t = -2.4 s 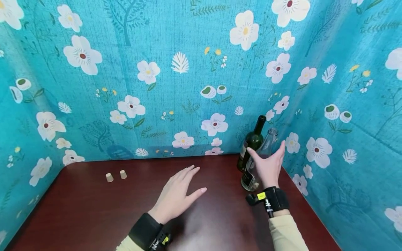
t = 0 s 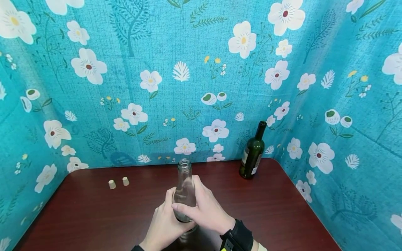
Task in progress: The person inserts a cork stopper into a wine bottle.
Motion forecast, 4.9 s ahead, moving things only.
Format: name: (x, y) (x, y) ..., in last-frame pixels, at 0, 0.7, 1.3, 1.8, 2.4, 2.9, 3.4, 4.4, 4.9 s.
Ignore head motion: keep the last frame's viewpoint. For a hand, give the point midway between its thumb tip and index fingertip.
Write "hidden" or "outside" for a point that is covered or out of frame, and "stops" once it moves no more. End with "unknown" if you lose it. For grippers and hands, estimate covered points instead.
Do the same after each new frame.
clear glass bottle: (185, 200) (186, 194) stops
small beige cork stopper: (112, 184) (112, 184) (112, 184) (114, 183) (115, 183) (108, 180) (130, 158) (178, 138) (192, 148)
left hand: (184, 203) (185, 200) (177, 206) (121, 177) (111, 183) (100, 177) (121, 153) (173, 140) (188, 148)
right hand: (174, 192) (175, 189) (178, 185) stops

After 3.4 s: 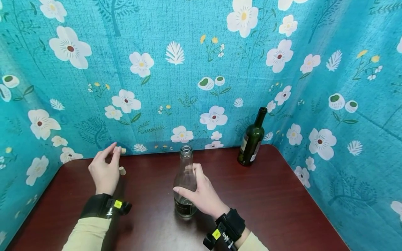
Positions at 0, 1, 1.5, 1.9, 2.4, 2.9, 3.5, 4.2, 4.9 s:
clear glass bottle: (185, 184) (185, 183) (185, 184) (185, 184) (185, 185) (185, 184) (186, 183) (186, 184) (200, 178)
small beige cork stopper: (122, 151) (170, 131) (186, 143) (186, 145) (186, 147) (186, 147) (186, 145) (187, 145) (206, 139)
left hand: (113, 145) (166, 132) (183, 140) (185, 146) (187, 153) (185, 153) (176, 180) (178, 189) (181, 190)
right hand: (176, 177) (176, 176) (175, 177) (176, 177) (177, 177) (176, 177) (176, 177) (178, 185) (192, 181)

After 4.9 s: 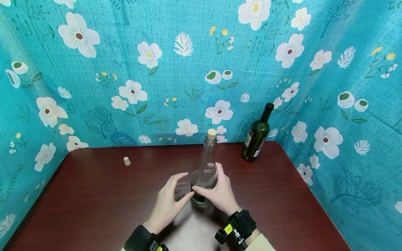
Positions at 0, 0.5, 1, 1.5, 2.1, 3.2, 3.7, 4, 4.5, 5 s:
clear glass bottle: (205, 172) (217, 148) (212, 137) stops
dark green wine bottle: (257, 135) (257, 135) (257, 135) (257, 135) (257, 135) (257, 136) (257, 135) (251, 139) (226, 145) (201, 157)
small beige cork stopper: (212, 134) (230, 109) (222, 99) stops
left hand: (186, 183) (185, 185) (183, 186) (188, 187) (191, 189) (187, 189) (191, 185) (196, 181) (197, 175) (195, 174)
right hand: (196, 174) (212, 150) (208, 139) (210, 146) (238, 140) (252, 129) (251, 129) (246, 132) (220, 140) (192, 156)

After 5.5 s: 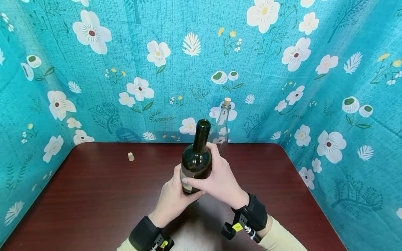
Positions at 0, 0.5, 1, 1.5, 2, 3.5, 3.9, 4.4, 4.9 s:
dark green wine bottle: (196, 162) (190, 174) (191, 177) (188, 177) stops
small beige cork stopper: (131, 157) (131, 157) (131, 157) (131, 157) (131, 157) (135, 159) (136, 154) (150, 146) (174, 133)
left hand: (192, 176) (187, 183) (188, 188) (185, 186) (182, 189) (132, 157) (132, 153) (145, 144) (166, 128)
right hand: (187, 161) (181, 171) (182, 174) (178, 174) (179, 176) (178, 183) stops

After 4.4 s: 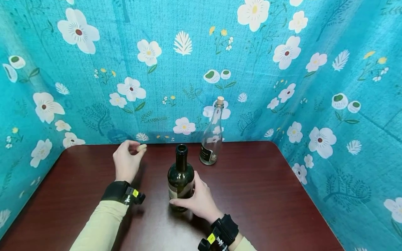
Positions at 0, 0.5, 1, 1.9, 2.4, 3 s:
small beige cork stopper: (143, 147) (166, 135) (178, 139) (180, 144) stops
left hand: (138, 146) (158, 129) (174, 135) (184, 150) (183, 148) (180, 159)

